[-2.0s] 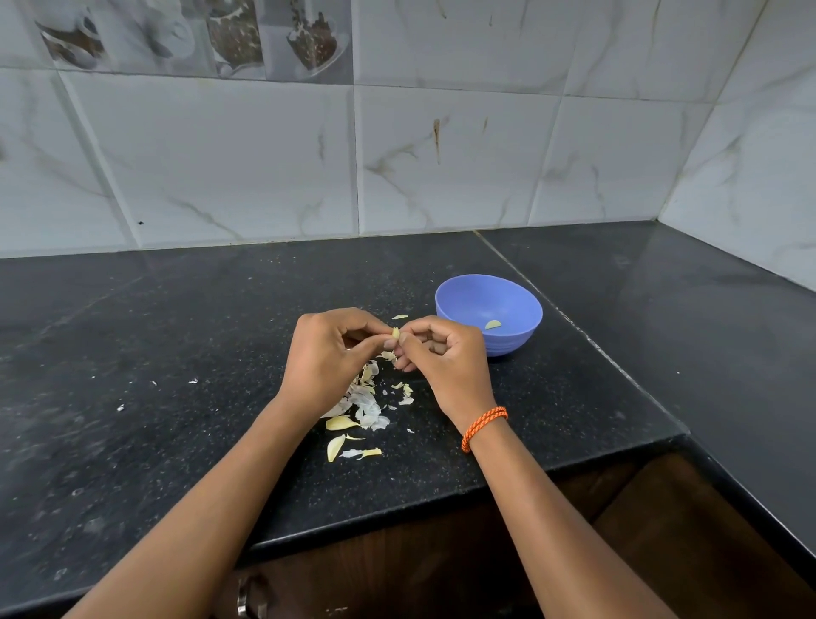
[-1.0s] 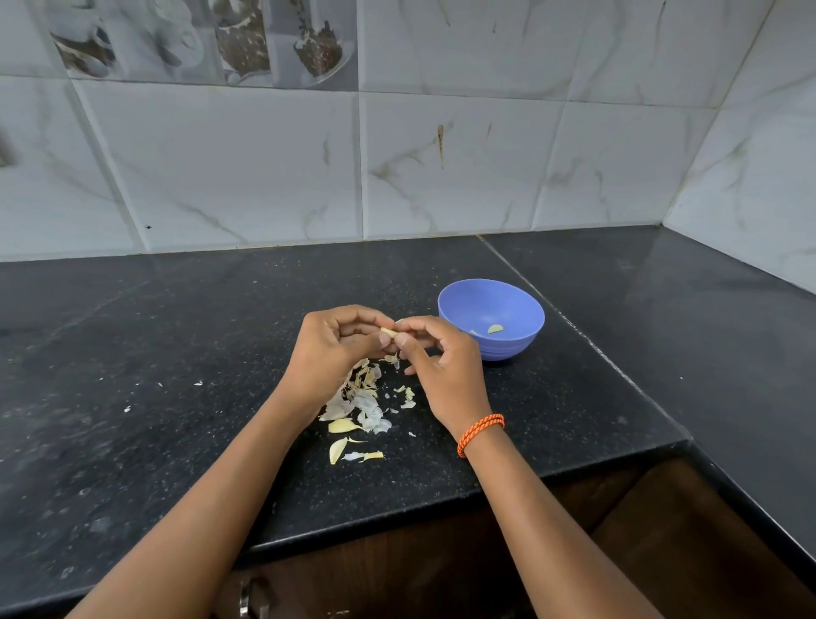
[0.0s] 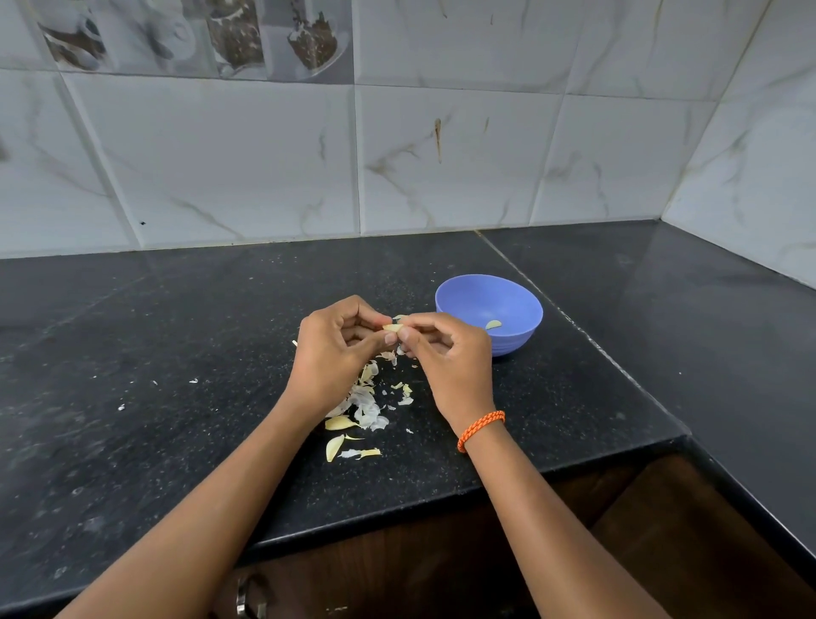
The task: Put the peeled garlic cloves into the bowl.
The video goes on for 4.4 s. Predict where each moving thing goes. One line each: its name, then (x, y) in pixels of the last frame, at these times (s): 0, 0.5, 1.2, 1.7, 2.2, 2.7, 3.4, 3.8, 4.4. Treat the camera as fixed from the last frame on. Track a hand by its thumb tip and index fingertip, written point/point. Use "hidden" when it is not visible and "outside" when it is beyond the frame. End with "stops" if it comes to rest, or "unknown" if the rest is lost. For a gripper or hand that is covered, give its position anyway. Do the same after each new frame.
right hand: (407, 329)/(406, 324) (409, 328)/(408, 325) (410, 329)/(410, 327) (398, 332)/(398, 332) (403, 334)/(401, 337) (400, 332)/(413, 347) (404, 335)/(399, 320) (401, 331)/(401, 324) (409, 329)/(409, 322)

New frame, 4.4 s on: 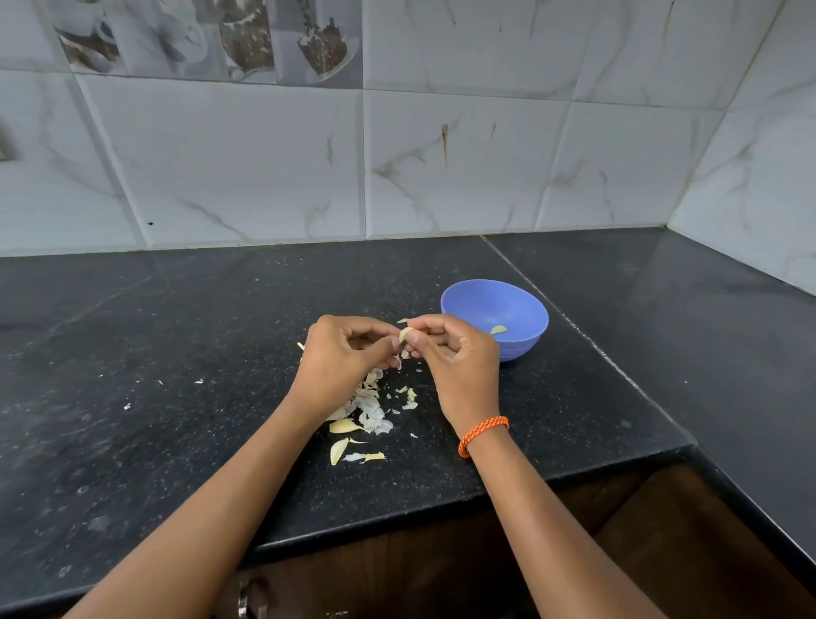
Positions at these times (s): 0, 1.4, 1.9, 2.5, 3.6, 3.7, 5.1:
left hand: (395, 340)/(402, 336) (396, 344)/(393, 343) (386, 350)/(385, 355) (358, 342)/(393, 332) (385, 346)/(397, 339) (390, 348)/(400, 339) (400, 348)/(393, 360)
right hand: (415, 333)/(415, 326) (412, 338)/(404, 326) (404, 340)/(398, 332) (418, 365)/(409, 365) (401, 340)/(393, 334) (406, 340)/(401, 330) (406, 340)/(395, 334)

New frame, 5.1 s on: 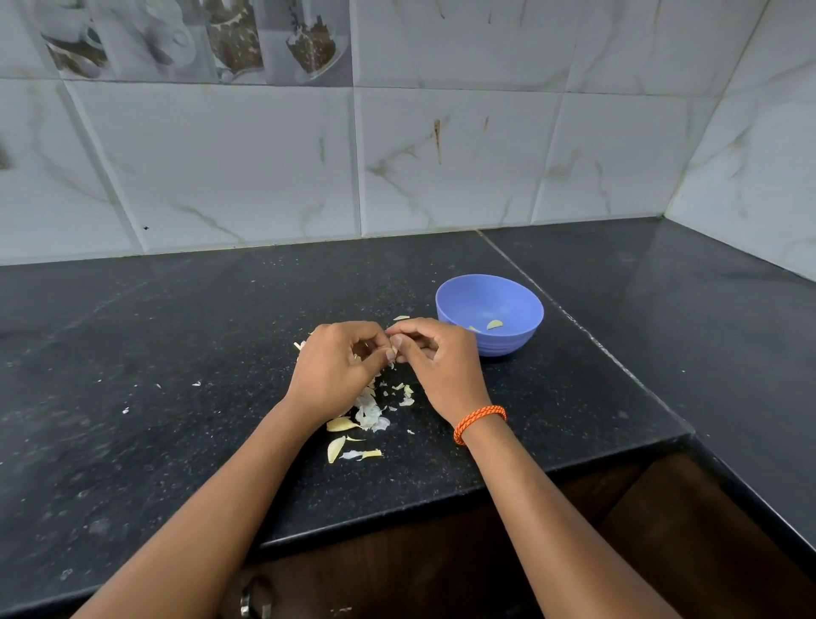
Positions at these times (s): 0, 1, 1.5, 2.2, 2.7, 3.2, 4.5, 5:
left hand: (395, 345)/(388, 357) (382, 345)/(378, 359) (386, 339)/(394, 340) (394, 343)/(397, 340) (391, 341)/(397, 343) (395, 342)/(400, 348) (385, 338)/(391, 355) (382, 333)/(393, 347)
right hand: (401, 337)/(390, 331) (398, 348)/(390, 343) (408, 341)/(400, 321) (402, 338)/(400, 326) (406, 333)/(404, 332) (410, 336)/(405, 343) (406, 336)/(399, 334) (405, 339)/(404, 319)

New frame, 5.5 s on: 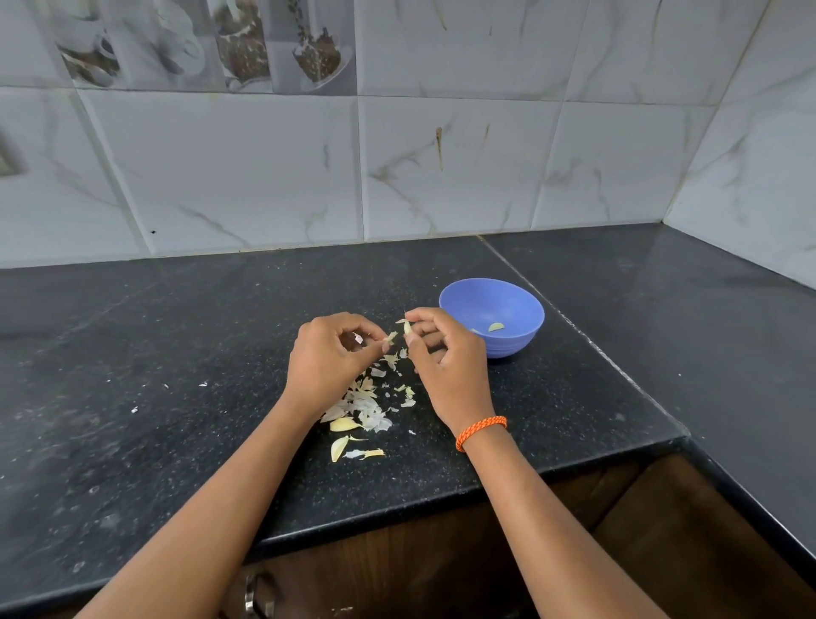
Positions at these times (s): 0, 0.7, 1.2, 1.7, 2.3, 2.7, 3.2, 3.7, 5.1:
small pale garlic clove: hidden hidden hidden hidden hidden (361, 325) (374, 327) (373, 334) (384, 337)
left hand: (390, 342)/(385, 341) (372, 337)/(381, 338) (357, 328)/(365, 331) (314, 314)/(336, 305) (319, 304)/(345, 311) (347, 318)/(365, 323) (373, 325)/(378, 330) (373, 331)/(378, 334) (383, 347)/(383, 340)
right hand: (415, 333)/(409, 318) (474, 298)/(468, 305) (444, 302)/(432, 305) (352, 369)/(342, 367) (341, 357)/(335, 355) (371, 326)/(365, 319) (377, 330)/(378, 317) (377, 334)/(376, 325) (384, 342)/(384, 333)

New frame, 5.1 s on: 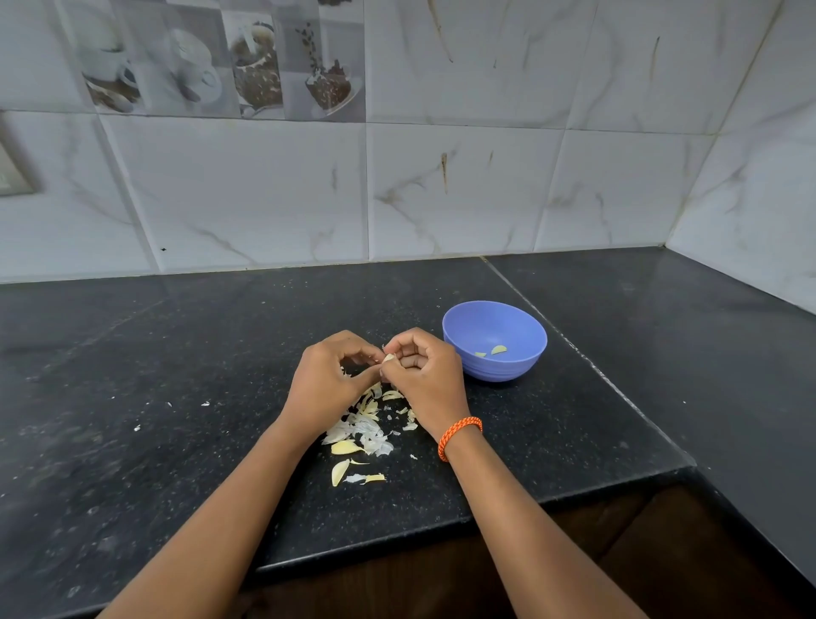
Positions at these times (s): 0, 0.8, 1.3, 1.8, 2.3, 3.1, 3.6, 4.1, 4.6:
small pale garlic clove: (388, 359) (384, 363) (363, 343) (356, 339) (365, 345) (380, 353) stops
left hand: (386, 369)/(386, 362) (378, 369)/(381, 371) (355, 343)/(361, 355) (345, 336)/(347, 368) (359, 342)/(367, 363) (382, 349)/(366, 381) (376, 363)/(379, 342) (376, 362)/(375, 366) (377, 356)/(378, 359)
right hand: (387, 364)/(387, 355) (383, 360)/(393, 372) (381, 356)/(373, 348) (370, 373)/(381, 378) (383, 364)/(381, 371) (389, 361)/(381, 356) (400, 357)/(395, 358) (386, 365)/(386, 361) (395, 359)/(383, 353)

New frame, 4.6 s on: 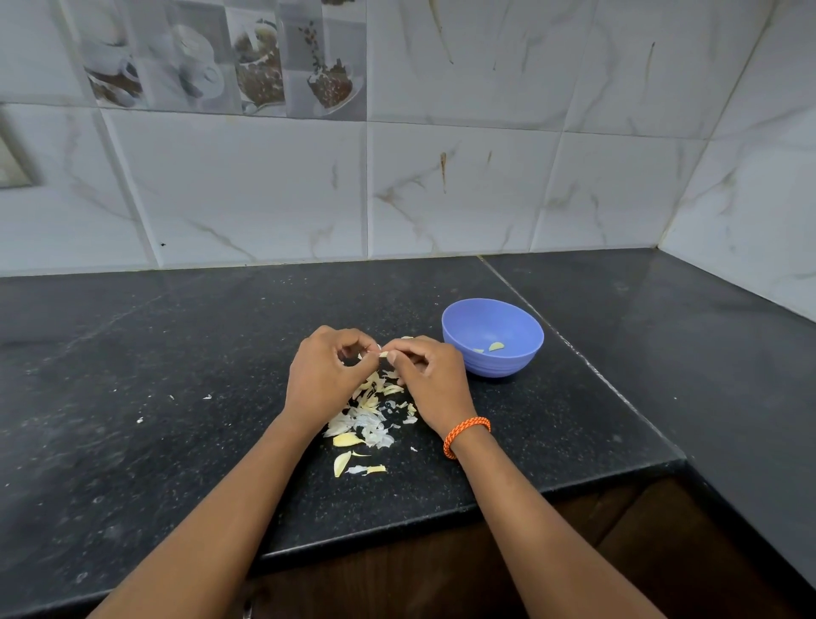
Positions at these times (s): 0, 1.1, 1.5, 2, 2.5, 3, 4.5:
small pale garlic clove: (385, 354) (419, 357) (409, 365) (403, 373) hidden hidden (394, 355)
left hand: (378, 351)/(379, 354) (406, 390)/(414, 377) (373, 381)/(387, 372) (379, 379)/(381, 376) (377, 364)/(382, 363) (374, 364)/(384, 358) (394, 356)/(394, 357)
right hand: (395, 355)/(384, 349) (417, 364)/(416, 364) (413, 368)/(410, 369) (413, 368)/(405, 366) (404, 362)/(402, 369) (399, 375)/(395, 380) (402, 354)/(397, 355)

